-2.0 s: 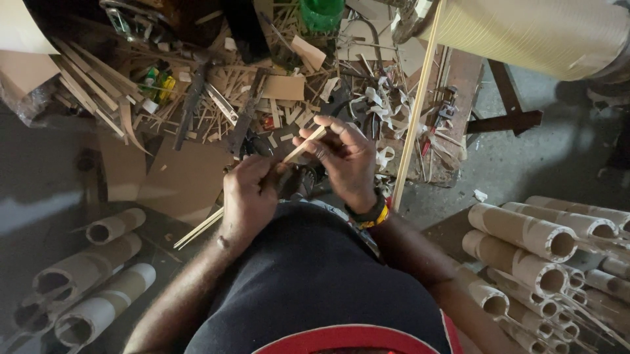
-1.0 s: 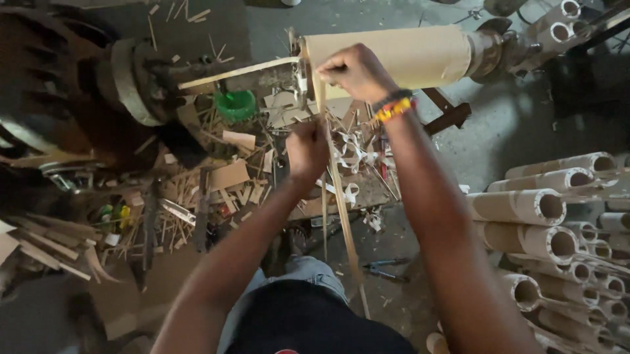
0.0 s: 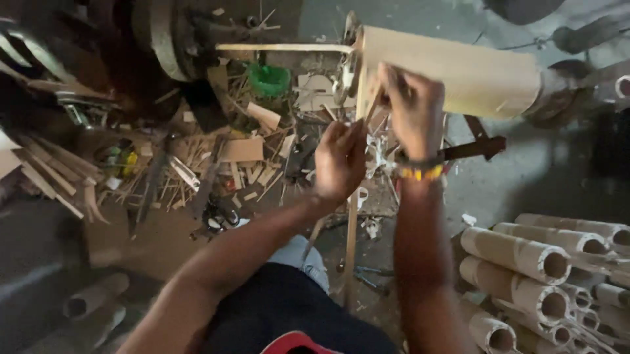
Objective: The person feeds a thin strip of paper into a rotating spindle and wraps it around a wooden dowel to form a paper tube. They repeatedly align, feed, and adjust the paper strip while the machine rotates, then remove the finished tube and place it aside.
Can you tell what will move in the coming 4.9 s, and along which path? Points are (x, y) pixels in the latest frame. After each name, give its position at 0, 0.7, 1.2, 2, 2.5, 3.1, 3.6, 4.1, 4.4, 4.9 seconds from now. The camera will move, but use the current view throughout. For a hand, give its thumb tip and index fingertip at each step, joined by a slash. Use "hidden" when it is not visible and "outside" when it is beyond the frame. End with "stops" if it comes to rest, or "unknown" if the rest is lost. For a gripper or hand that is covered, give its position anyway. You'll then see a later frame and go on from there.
bundle of thin paper strips: (346, 157) (317, 164) (340, 163) (346, 140) (346, 129) (350, 128) (353, 125) (340, 125) (343, 104) (346, 72)
left hand: (359, 134)/(361, 124) (332, 158)/(337, 148) (349, 150)/(350, 154) (345, 136)/(341, 148) (342, 143)/(337, 152) (347, 155)/(343, 157) (349, 155)/(350, 151) (342, 139)/(342, 130) (343, 154)/(345, 148) (330, 119)/(336, 112)
right hand: (384, 71)/(378, 75) (359, 113)/(360, 97) (378, 104)/(374, 97) (363, 75)/(356, 67) (356, 85)/(354, 79) (359, 86)/(361, 76) (361, 84)/(361, 71) (363, 85)/(364, 81) (365, 87)/(365, 78) (358, 79)/(368, 71)

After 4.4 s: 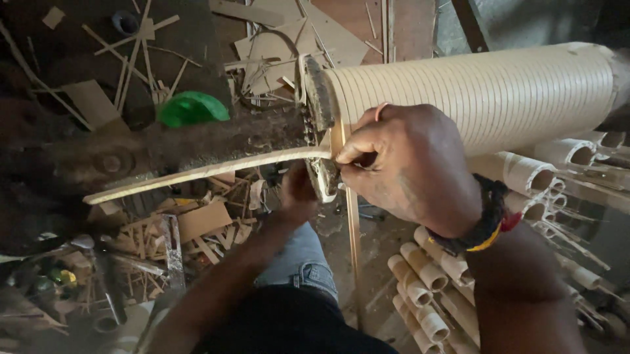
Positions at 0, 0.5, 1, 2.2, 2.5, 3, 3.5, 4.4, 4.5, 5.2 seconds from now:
bundle of thin paper strips: (313, 162) (305, 98) (298, 33) (314, 90) (322, 71) (329, 93) (326, 99) (314, 114) (316, 117) (300, 178)
left hand: (321, 171)/(321, 158) (295, 134)/(298, 112) (301, 86)/(289, 43) (272, 55)/(285, 64) (302, 214)/(296, 214) (331, 66)/(321, 59) (328, 101)/(302, 47) (317, 165)/(319, 117) (320, 162)/(318, 125) (334, 199)/(294, 154)
right hand: (345, 168)/(342, 157) (332, 163)/(347, 152) (332, 177)/(346, 63) (339, 177)/(331, 59) (322, 188)/(329, 59) (324, 178)/(322, 51) (320, 192)/(311, 57) (313, 200)/(308, 64) (313, 196)/(313, 73) (336, 167)/(323, 48)

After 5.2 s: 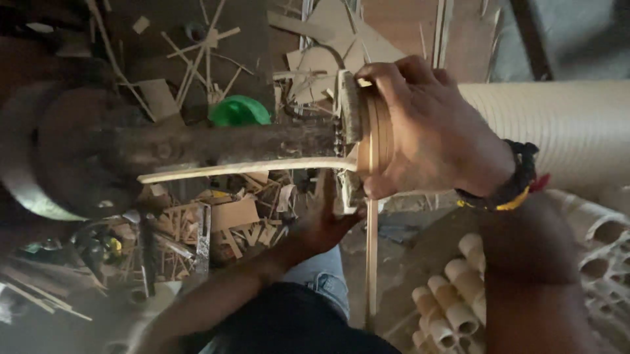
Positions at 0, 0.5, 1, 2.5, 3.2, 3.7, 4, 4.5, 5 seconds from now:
bundle of thin paper strips: (330, 192) (342, 178) (367, 192) outside outside outside outside outside outside
left hand: (362, 217)/(328, 168) (374, 183)/(340, 140) (366, 211)/(375, 202) outside outside outside outside outside outside
right hand: (365, 187)/(367, 71) (375, 175)/(369, 58) (379, 165)/(368, 51) outside outside (214, 349)/(199, 350) (211, 256)/(230, 245) (187, 249)/(201, 222) (204, 275)/(209, 258)

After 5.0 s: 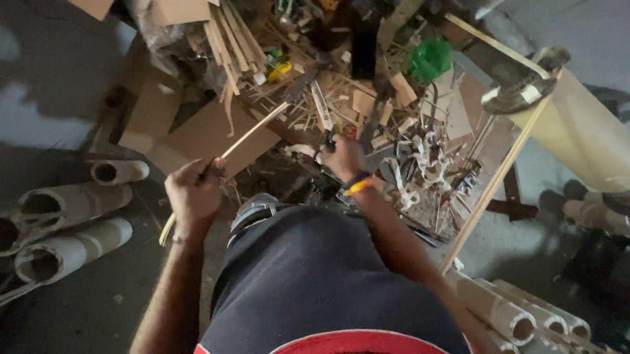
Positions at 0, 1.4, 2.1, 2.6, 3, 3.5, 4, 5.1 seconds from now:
bundle of thin paper strips: (217, 164) (246, 152) (242, 155) (220, 147) (316, 149) (335, 151) (294, 131) (272, 145)
large black-handled scissors: (327, 126) (344, 160) (345, 152) (343, 121) (338, 124) (331, 127) stops
left hand: (221, 162)/(217, 161) (262, 143)/(261, 142) (261, 146)/(256, 140) (261, 154)/(271, 146) (315, 207)/(320, 195) (318, 198)/(350, 192) (291, 140)/(301, 121) (285, 128)/(282, 124)
right hand: (320, 143)/(330, 135) (368, 232)/(343, 192) (339, 196)/(351, 193) (334, 142)/(347, 132) (343, 117)/(300, 113) (366, 113)/(358, 110) (355, 104)/(346, 90) (414, 69)/(451, 46)

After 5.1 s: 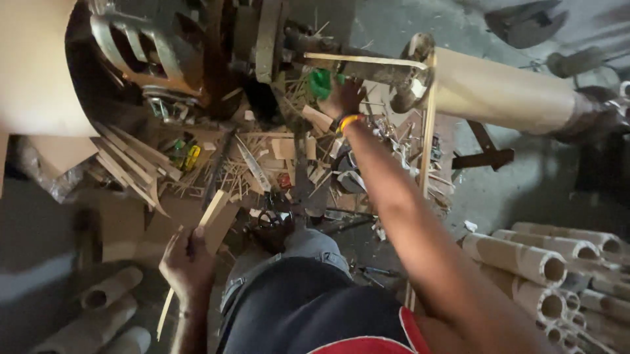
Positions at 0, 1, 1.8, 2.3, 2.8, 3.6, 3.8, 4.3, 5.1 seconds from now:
bundle of thin paper strips: (191, 251) (214, 243) (254, 295) (255, 328) (248, 353) outside outside outside (274, 353)
left hand: (197, 229)/(194, 226) (222, 229)/(223, 236) (276, 282)/(277, 276) (304, 325)/(307, 319) (291, 348)/(297, 345) outside/(305, 353) (299, 350)/(302, 338) (304, 343)/(304, 336) (281, 333)/(284, 325)

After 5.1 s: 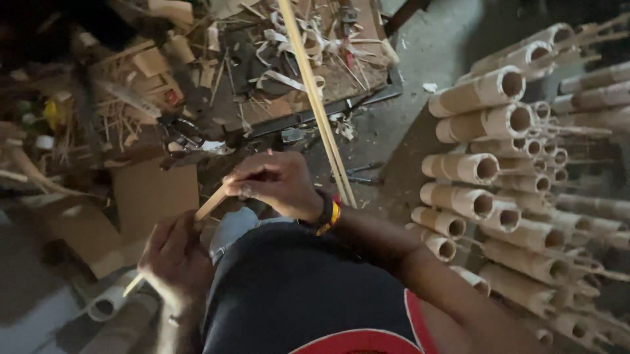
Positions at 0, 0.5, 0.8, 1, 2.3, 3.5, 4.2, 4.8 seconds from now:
bundle of thin paper strips: (179, 236) (147, 231) (130, 215) (122, 205) hidden (140, 132) (133, 151) (135, 145)
left hand: (194, 221)/(190, 211) (183, 204)/(178, 200) (147, 195)/(139, 190) (128, 183)/(122, 182) (143, 112)/(131, 108) (147, 124)/(141, 123) (139, 145)/(130, 140) (143, 139)/(134, 137)
right hand: (236, 188)/(230, 178) (223, 177)/(218, 168) (265, 128)/(262, 126) (385, 55)/(384, 52) (260, 69)/(256, 64) (288, 81)/(288, 71) (308, 78)/(318, 74) (267, 82)/(274, 75)

